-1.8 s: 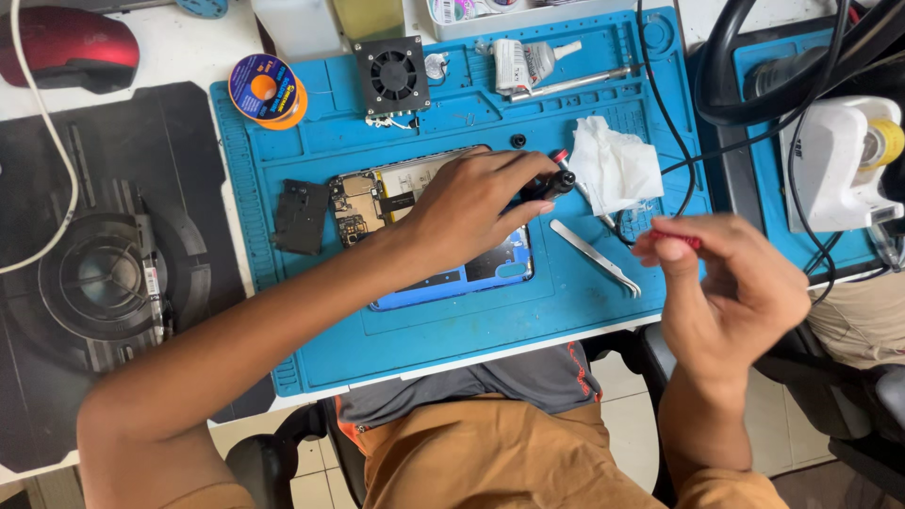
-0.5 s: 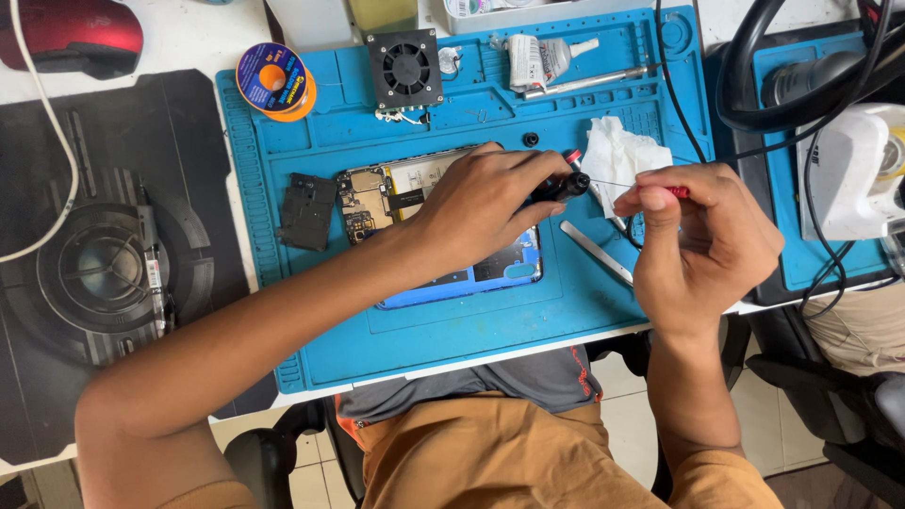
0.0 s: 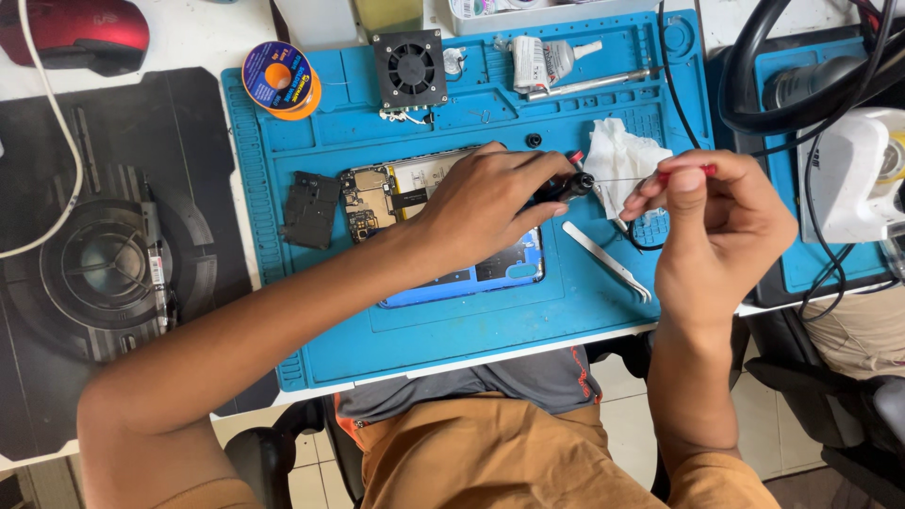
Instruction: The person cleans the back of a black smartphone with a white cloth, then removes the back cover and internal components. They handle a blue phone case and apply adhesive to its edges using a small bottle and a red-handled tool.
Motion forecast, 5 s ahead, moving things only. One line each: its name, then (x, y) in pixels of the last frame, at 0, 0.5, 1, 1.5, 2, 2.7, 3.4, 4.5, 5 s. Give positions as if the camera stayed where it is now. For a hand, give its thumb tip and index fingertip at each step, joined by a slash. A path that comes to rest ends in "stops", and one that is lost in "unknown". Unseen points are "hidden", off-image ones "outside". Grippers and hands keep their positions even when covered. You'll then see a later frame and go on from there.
blue phone back cover: (470, 274) (470, 274) (470, 274) (424, 251) (435, 246) (430, 300) (424, 321) (428, 340) (392, 397)
red-handled blade tool: (665, 177) (641, 230) (618, 275) (600, 282) (537, 287) (564, 280) (572, 306) hidden (771, 311)
left hand: (562, 212)/(567, 172) (561, 218)/(569, 167) (455, 287)/(436, 191) (427, 311)/(409, 214) (385, 286)/(428, 236) (438, 453)/(280, 231) (389, 422)/(429, 297) (475, 382)/(443, 365) (321, 462)/(379, 417)
right hand: (680, 164)/(663, 177) (662, 220)/(642, 224) (630, 274)/(620, 270) (600, 284)/(595, 280) (532, 288)/(541, 277) (567, 278)/(575, 271) (564, 305)/(577, 293) (544, 293)/(568, 288) (752, 336)/(794, 301)

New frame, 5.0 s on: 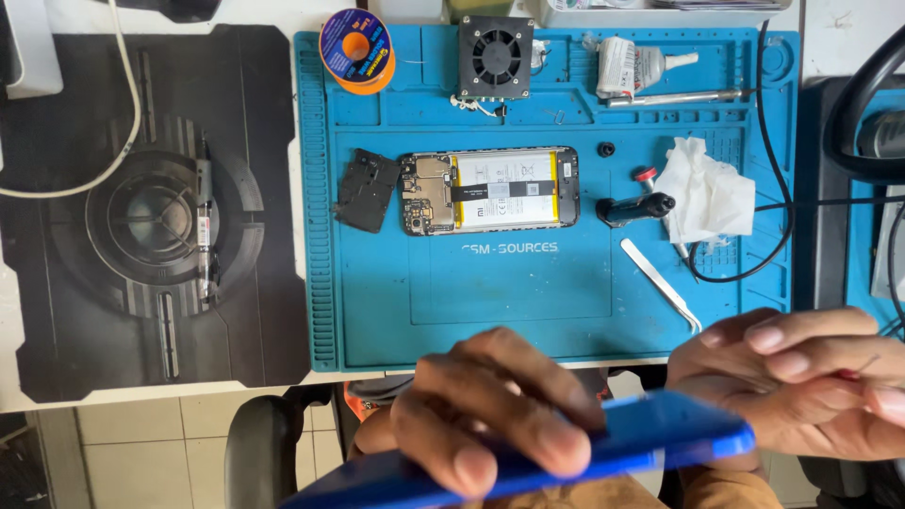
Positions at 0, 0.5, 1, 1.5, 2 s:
blue phone back cover: (544, 460) (538, 399) (539, 406) (458, 364) (476, 340)
red-handled blade tool: (846, 376) (743, 321) (631, 262) (578, 275) (506, 256)
left hand: (411, 491)/(491, 460) (509, 439)/(512, 407) (552, 424)/(543, 411) (380, 363)/(481, 322) (430, 315)/(492, 245)
right hand: (821, 398)/(871, 370) (581, 361)/(650, 255) (562, 325)/(634, 233) (591, 292)/(588, 264) (515, 262)/(555, 234)

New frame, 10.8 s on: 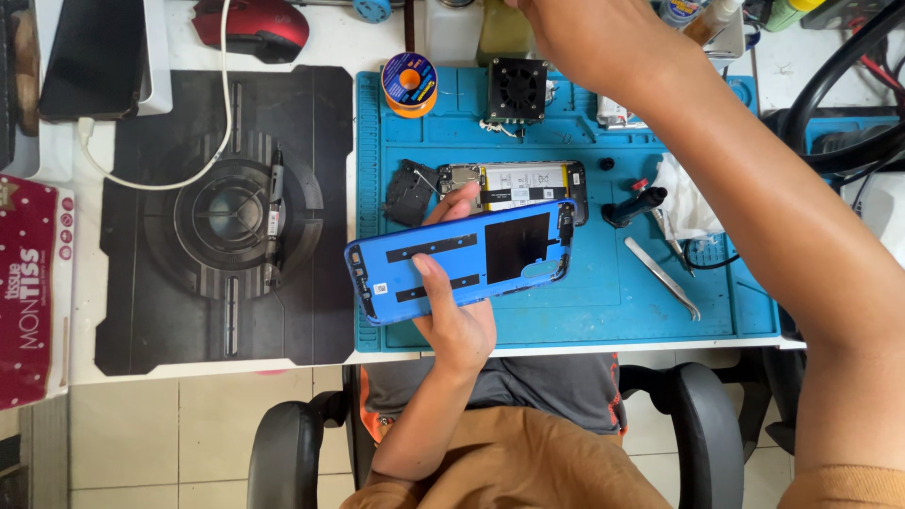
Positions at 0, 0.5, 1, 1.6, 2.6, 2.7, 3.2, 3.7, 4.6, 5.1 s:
blue phone back cover: (461, 262) (451, 261) (436, 258) (428, 357) (442, 367) (442, 368) (446, 365) (434, 305) (477, 291) (475, 300)
red-handled blade tool: hidden (411, 182) (399, 180) (382, 296) hidden hidden (420, 293) (398, 232) (425, 241) (412, 261)
black and red toothbrush: hidden hidden hidden (479, 77) (462, 83) (456, 122) (456, 96) (568, 153) (582, 283) (573, 290)
left hand: (417, 263)/(460, 207) (406, 263)/(449, 209) (391, 257)/(437, 205) (382, 375)/(427, 310) (392, 369)/(447, 318) (393, 366)/(448, 318) (398, 359)/(451, 311) (387, 326)/(434, 263) (432, 323)/(463, 264) (432, 334)/(463, 282)

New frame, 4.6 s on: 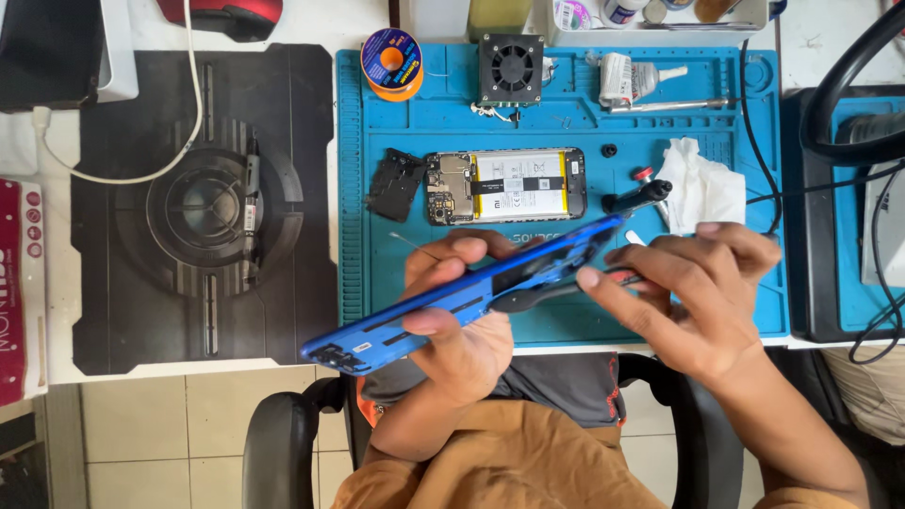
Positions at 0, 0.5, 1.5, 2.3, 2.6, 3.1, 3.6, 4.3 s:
blue phone back cover: (467, 297) (463, 311) (428, 270) (500, 285) (538, 288) (544, 284) (505, 351) (519, 360)
red-handled blade tool: (407, 242) (390, 268) (360, 219) hidden hidden (572, 221) (589, 219) (547, 240)
black and red toothbrush: (587, 284) (579, 292) (683, 267) (718, 117) stops
left hand: (417, 333)/(451, 268) (416, 348)/(448, 292) (392, 314)/(418, 242) (456, 311)/(500, 249) (477, 287)/(549, 252) (484, 288)/(546, 227) (470, 419)/(486, 345) (520, 377)/(510, 366)
right hand: (616, 273)/(581, 265) (597, 276)/(578, 276) (716, 249)/(706, 241) (696, 190)/(705, 172) (585, 278)/(560, 239) (587, 231)/(582, 206) (540, 317)/(575, 207) (527, 294)/(541, 231)

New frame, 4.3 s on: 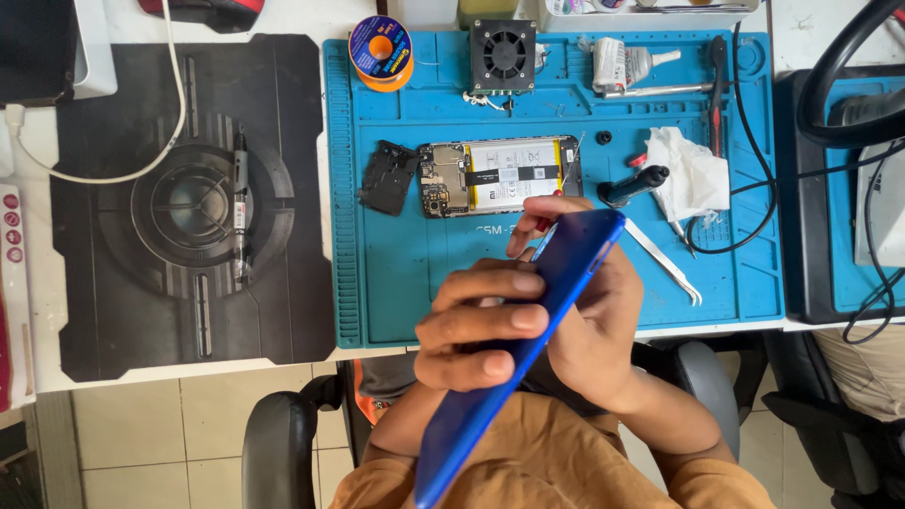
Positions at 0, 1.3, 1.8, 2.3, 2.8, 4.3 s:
blue phone back cover: (516, 351) (526, 355) (468, 323) (487, 319) (481, 307) (552, 203)
red-handled blade tool: (542, 226) hidden (722, 225) (835, 365) (634, 306) (749, 328)
left hand: (518, 367)/(507, 357) (533, 369)/(522, 365) (411, 393)/(442, 307) (442, 377)/(464, 308) (448, 346)/(462, 292) (564, 282)/(547, 191)
right hand: (522, 283)/(535, 218) (522, 291)/(584, 191) (677, 228)/(689, 215) (810, 411)/(798, 367) (648, 320)/(651, 298) (811, 373)/(749, 316)

